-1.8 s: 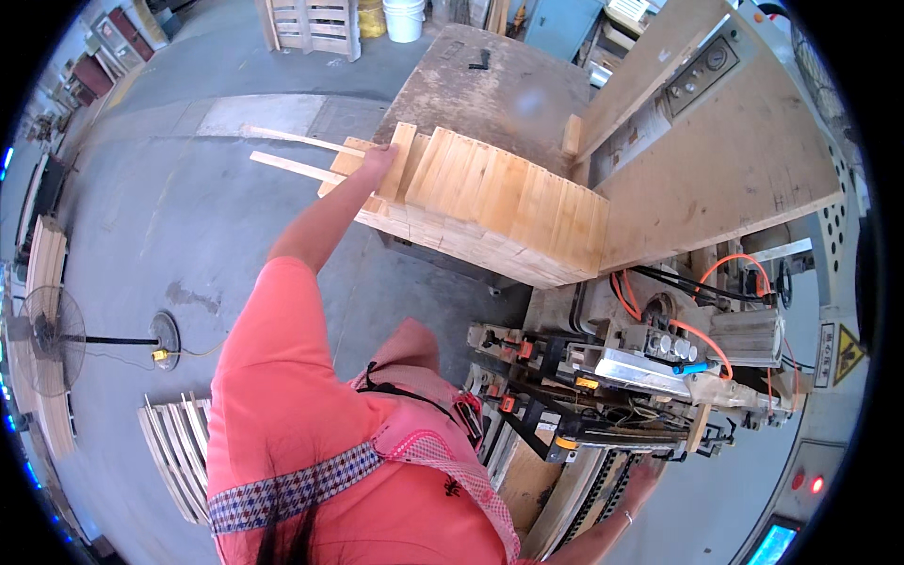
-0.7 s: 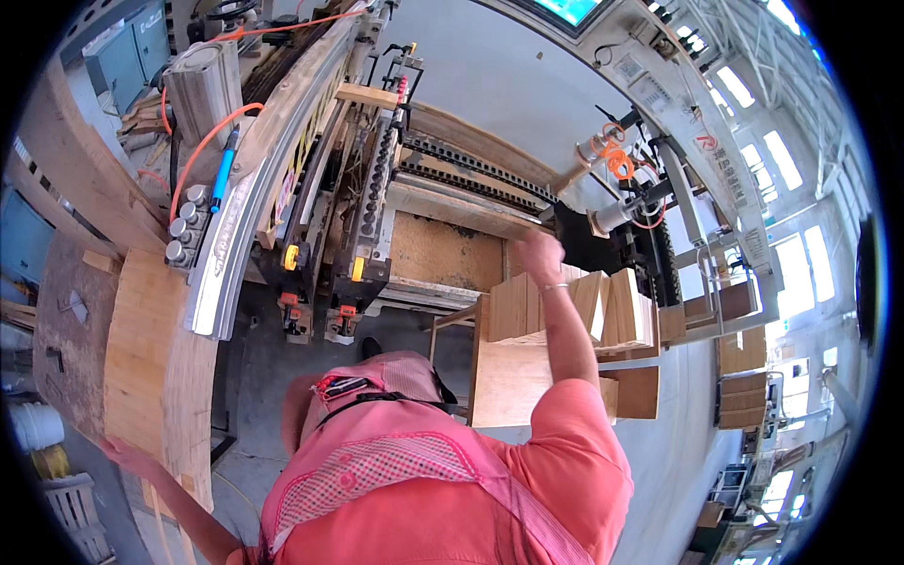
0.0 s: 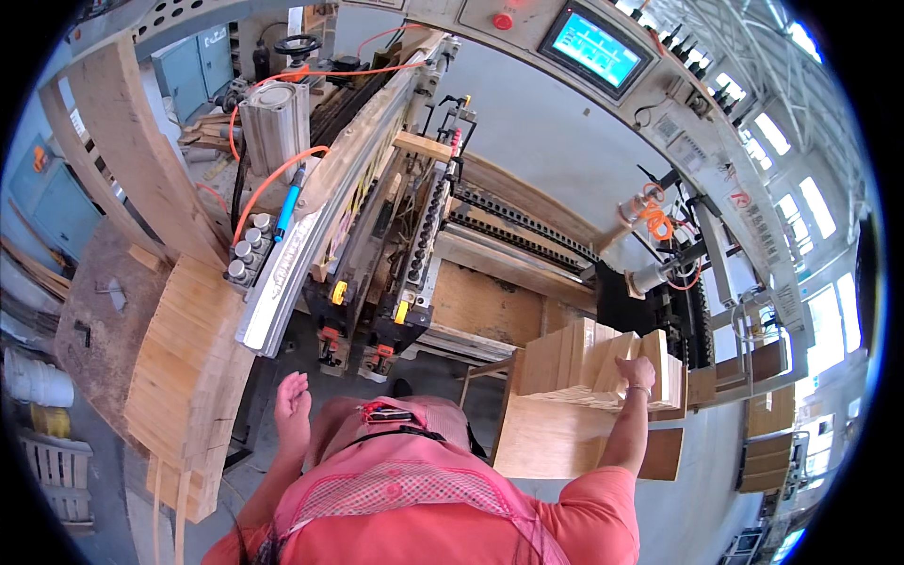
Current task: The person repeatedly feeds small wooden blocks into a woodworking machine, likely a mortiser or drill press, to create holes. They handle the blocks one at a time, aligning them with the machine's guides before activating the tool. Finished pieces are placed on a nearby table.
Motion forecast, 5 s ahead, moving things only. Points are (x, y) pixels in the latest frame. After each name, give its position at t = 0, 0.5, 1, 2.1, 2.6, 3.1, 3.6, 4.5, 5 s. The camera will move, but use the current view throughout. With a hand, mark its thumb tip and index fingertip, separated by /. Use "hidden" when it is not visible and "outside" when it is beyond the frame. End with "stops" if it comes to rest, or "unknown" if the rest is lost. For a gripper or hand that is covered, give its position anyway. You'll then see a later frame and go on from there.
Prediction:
small wooden block: (422, 145) (422, 145) (422, 145) (414, 230) (399, 270) (401, 265) stops
small wooden block: (631, 359) (598, 287) (444, 151) (423, 184) (410, 147) stops
left hand: (305, 394)/(296, 374) (337, 379)/(331, 361) (402, 315)/(399, 303) (420, 221)/(416, 217) (395, 270)/(395, 264) (396, 269)/(397, 263) (398, 270)/(398, 265) (398, 266)/(397, 264) (399, 271)/(404, 268)
right hand: (618, 359)/(634, 367) (593, 307)/(607, 311) (455, 167)/(460, 160) (445, 205)/(443, 197) (419, 165)/(425, 154) (417, 162)/(426, 154) stops

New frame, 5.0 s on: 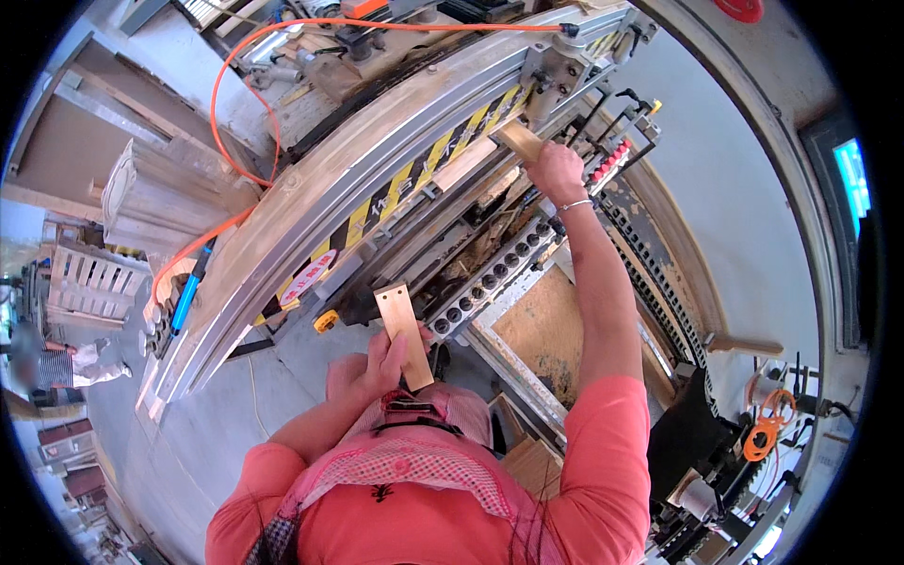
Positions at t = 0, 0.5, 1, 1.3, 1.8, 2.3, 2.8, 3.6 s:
small wooden block: (404, 336) (406, 336) (418, 337) (428, 338) (427, 334) (446, 314) (445, 314) (416, 334)
small wooden block: (524, 144) (524, 142) (530, 143) (536, 146) (535, 142) (538, 140) (551, 138) (521, 152)
left hand: (402, 333)/(419, 325) (404, 330)/(421, 326) (419, 335)/(432, 336) (429, 343)/(438, 341) (432, 339)/(439, 340) (439, 333)/(437, 326) (440, 334)/(443, 333) (422, 338)/(430, 336)
right hand: (531, 164)/(546, 158) (530, 162)/(546, 157) (534, 163)/(549, 155) (535, 165)/(554, 155) (535, 160)/(553, 155) (533, 154)/(554, 150) (553, 157)/(555, 152) (527, 174)/(548, 162)

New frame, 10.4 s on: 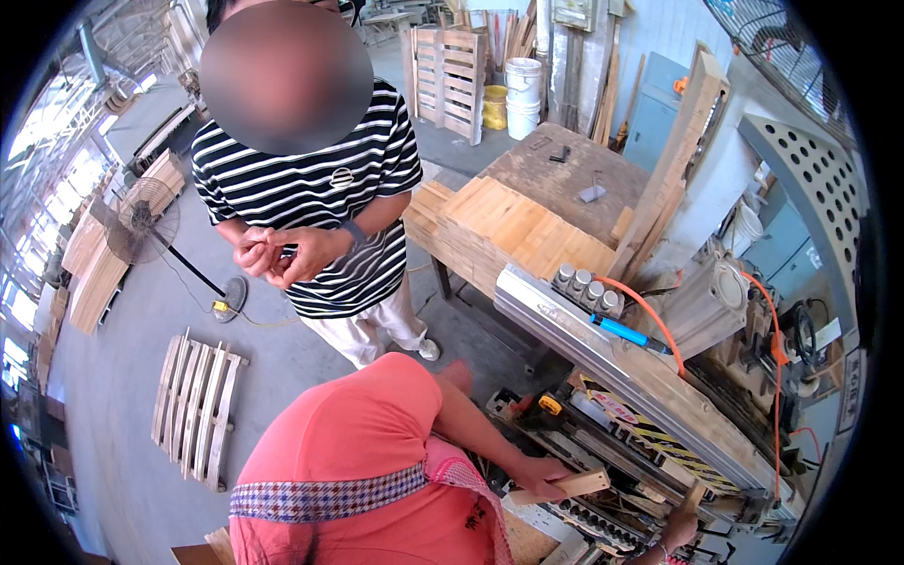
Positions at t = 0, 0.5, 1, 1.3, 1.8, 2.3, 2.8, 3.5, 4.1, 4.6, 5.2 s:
small wooden block: (562, 487) (504, 380) (454, 272) (437, 191) (465, 198) (480, 211) (476, 218) (476, 217) (454, 198) hidden hidden
small wooden block: (691, 500) (694, 495) (689, 501) (689, 505) (675, 513) (675, 513) (675, 513) (675, 513) (675, 513) (687, 506) (621, 516)
left hand: (562, 500)/(561, 496) (504, 405)/(517, 401) (452, 280)/(459, 275) (440, 183)/(440, 180) (470, 186)/(471, 193) (478, 200)/(479, 203) (498, 187)/(501, 190) (496, 185)/(499, 186) (470, 185)/(473, 179) (489, 398)/(498, 400) (565, 509)/(584, 501)
right hand: (680, 508)/(684, 518) (681, 508)/(687, 519) (684, 504)/(689, 513) (684, 506)/(687, 516) (639, 542)/(642, 551) outside outside outside outside (662, 526)/(676, 532) (580, 533)/(592, 532)

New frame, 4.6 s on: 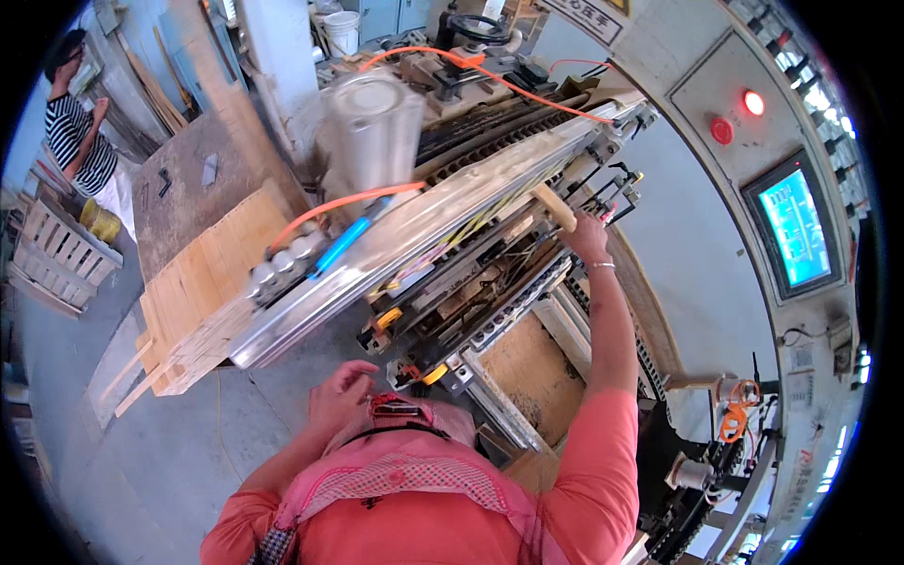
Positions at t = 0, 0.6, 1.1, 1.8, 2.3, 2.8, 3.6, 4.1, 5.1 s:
small wooden block: (555, 206) (537, 282) (514, 368) (516, 419) (531, 411) (491, 332) (439, 350) stops
small wooden block: hidden hidden hidden (598, 533) (554, 422) (565, 296) (553, 201) (554, 200) (559, 196)
left hand: (365, 381)/(368, 371) (506, 332)/(504, 308) (509, 375)/(526, 361) (507, 419)/(518, 410) (528, 411)/(542, 399) (496, 334)/(501, 324) (444, 356)/(441, 349) stops
right hand: (561, 233)/(574, 220) (537, 321)/(540, 306) (493, 392)/(504, 371) (579, 532)/(580, 549) (523, 441)/(540, 425) (542, 329)/(549, 317) (554, 225)/(562, 221) (556, 225)/(566, 219) (551, 217)/(566, 215)

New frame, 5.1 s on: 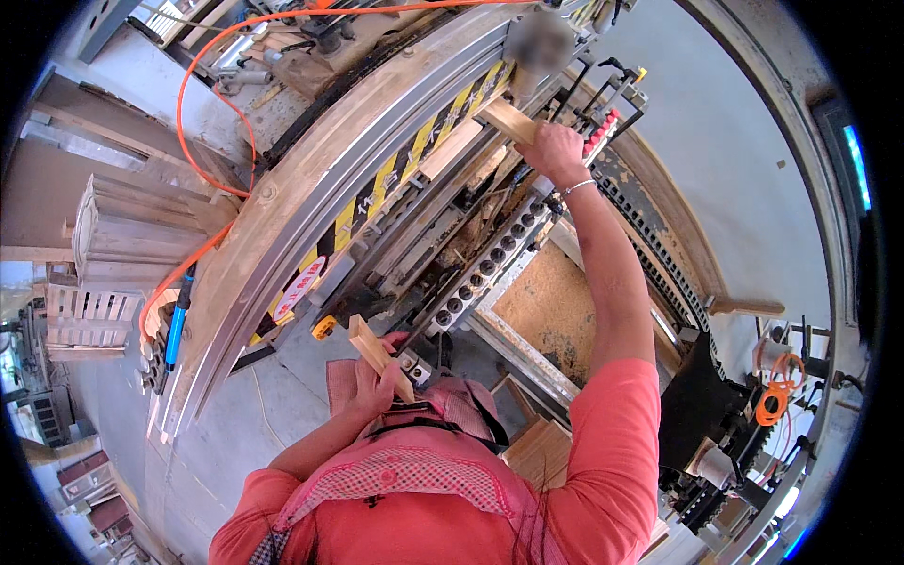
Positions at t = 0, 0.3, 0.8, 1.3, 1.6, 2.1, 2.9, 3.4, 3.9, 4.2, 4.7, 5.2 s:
small wooden block: (380, 357) (381, 357) (384, 356) (385, 340) (343, 369) (175, 411) (174, 351) (160, 360) hidden hidden hidden hidden
small wooden block: (513, 123) (512, 122) (513, 122) (510, 123) (513, 125) (525, 119) (521, 153) (521, 153) (518, 132) (518, 128) (512, 124) (510, 131)
left hand: (392, 367)/(392, 351) (393, 362)/(393, 348) (400, 360)/(396, 349) (404, 349)/(403, 334) (340, 370)/(347, 355) (166, 413)/(172, 407) (167, 344)/(174, 339) (156, 356)/(149, 351) (347, 365)/(346, 349) (406, 353)/(400, 332) stops
right hand: (519, 148)/(542, 140) (516, 145)/(540, 137) (522, 144)/(541, 138) (522, 135)/(544, 134) (524, 135)/(547, 126) (536, 128)/(556, 115) (595, 286)/(609, 278) (579, 287)/(596, 283) (543, 156)/(558, 137) (529, 152)/(544, 139) (530, 153)/(539, 145) (528, 158)/(542, 150)

